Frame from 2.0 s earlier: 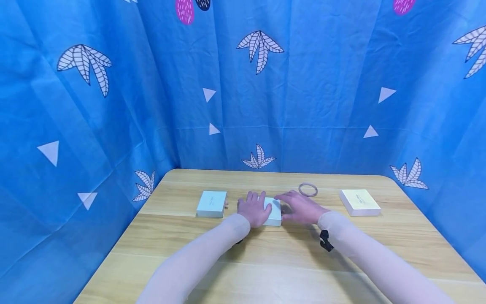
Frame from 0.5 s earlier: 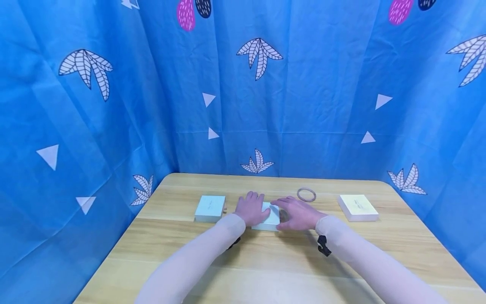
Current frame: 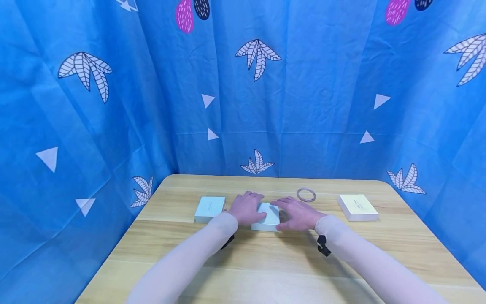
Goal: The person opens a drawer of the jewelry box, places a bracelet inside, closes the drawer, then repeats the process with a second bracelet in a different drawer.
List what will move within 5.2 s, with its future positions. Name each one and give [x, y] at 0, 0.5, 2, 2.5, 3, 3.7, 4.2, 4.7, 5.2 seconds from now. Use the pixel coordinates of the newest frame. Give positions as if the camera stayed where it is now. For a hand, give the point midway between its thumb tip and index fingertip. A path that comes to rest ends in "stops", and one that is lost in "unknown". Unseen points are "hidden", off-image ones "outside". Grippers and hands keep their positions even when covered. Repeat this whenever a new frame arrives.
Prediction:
light blue jewelry box: [266, 216] [266, 216] [262, 216] [256, 214] [248, 213] [239, 212] [237, 211] stops
left hand: [262, 205] [262, 212] [256, 214] [250, 212] [242, 211] [233, 210] [230, 208] stops
right hand: [271, 216] [271, 216] [267, 216] [260, 213] [252, 213] [242, 212] stops

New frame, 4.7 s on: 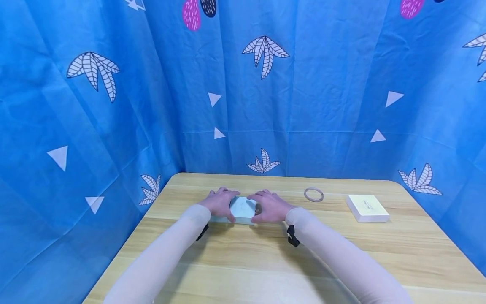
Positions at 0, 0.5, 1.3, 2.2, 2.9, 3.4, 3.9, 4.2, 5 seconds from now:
left hand: [236, 208] [236, 208] [235, 208] [241, 201] [243, 196] stops
right hand: [245, 210] [245, 210] [246, 210] [246, 211] [251, 210] [257, 211] [262, 213] [267, 214] [289, 215]

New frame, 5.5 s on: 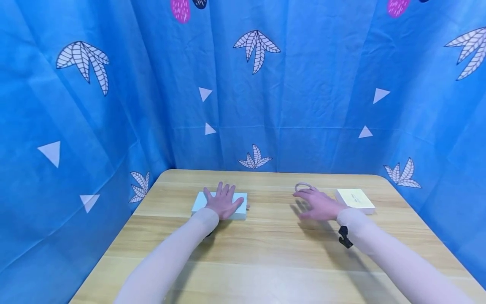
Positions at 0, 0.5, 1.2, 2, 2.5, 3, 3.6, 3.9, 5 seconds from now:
right hand: [294, 206] [308, 203] [323, 202] [333, 201] [339, 202] stops

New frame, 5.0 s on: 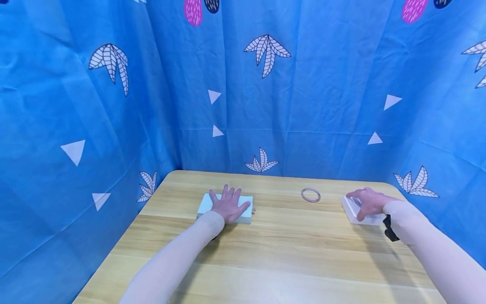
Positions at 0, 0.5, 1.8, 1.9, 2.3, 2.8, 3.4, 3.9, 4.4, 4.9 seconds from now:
cream jewelry box: [362, 211] [361, 212] [344, 212] [343, 212] [337, 212] [330, 213] [320, 212] [312, 213] [304, 213] [297, 214]
right hand: [350, 210] [348, 210] [330, 209] [329, 210] [323, 210] [315, 211] [305, 210] [298, 212] [289, 212] [282, 213]

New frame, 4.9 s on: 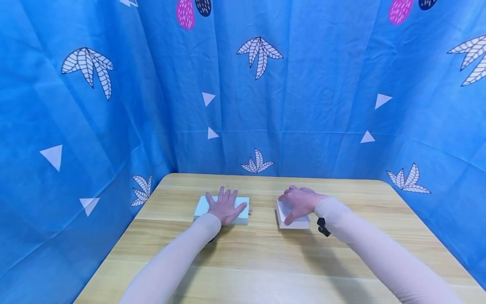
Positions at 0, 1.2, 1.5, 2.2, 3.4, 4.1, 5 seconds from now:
left hand: [238, 197] [238, 197] [238, 197] [238, 197] [251, 193] [276, 200] [281, 203]
right hand: [279, 213] [270, 217] [269, 216] [271, 215] [289, 211] [295, 212] [296, 214]

